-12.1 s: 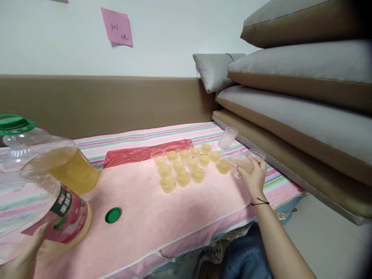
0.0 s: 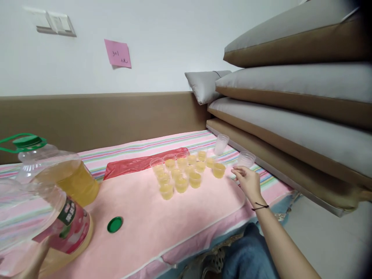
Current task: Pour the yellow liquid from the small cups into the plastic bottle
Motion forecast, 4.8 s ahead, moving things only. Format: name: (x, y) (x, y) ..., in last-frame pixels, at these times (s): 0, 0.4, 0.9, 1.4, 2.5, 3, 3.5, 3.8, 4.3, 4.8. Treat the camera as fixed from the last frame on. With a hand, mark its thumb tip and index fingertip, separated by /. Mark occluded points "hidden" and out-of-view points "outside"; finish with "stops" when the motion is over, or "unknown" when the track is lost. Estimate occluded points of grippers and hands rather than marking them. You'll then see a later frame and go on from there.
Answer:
small clear plastic cup: (219, 169) (219, 170) (222, 171) (188, 176) (26, 179) (19, 183) (19, 183) (21, 180) (22, 175) (31, 170)
right hand: (231, 170)/(232, 169) (214, 171)/(222, 163) (216, 170)/(221, 163) (178, 183)/(183, 163) outside outside outside outside outside outside

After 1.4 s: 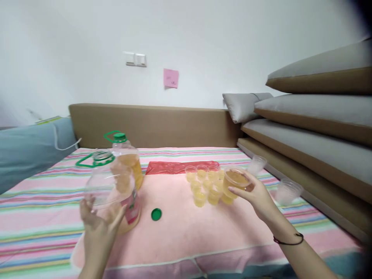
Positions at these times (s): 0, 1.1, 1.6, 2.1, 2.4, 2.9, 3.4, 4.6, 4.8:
small clear plastic cup: (235, 183) (129, 157) (127, 158) (127, 158) (128, 156) (129, 153) (131, 151) (126, 148) (127, 147)
left hand: (130, 207)/(84, 197) (123, 214)/(93, 203) (122, 214)/(91, 203) (123, 213)/(91, 203) (123, 214)/(92, 202) stops
right hand: (228, 186)/(230, 170) (111, 162)/(117, 148) (109, 165)/(112, 152) (109, 168)/(112, 154) (112, 167)/(113, 153) (113, 166)/(113, 153) (117, 164)/(117, 151) (112, 162)/(111, 152) (113, 162)/(111, 151)

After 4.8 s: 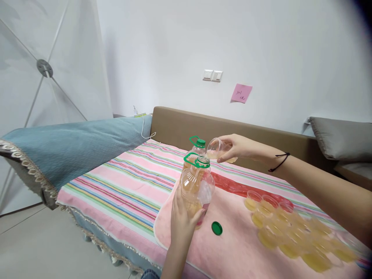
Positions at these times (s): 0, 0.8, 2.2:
small clear plastic cup: (221, 150) (214, 147) (220, 144)

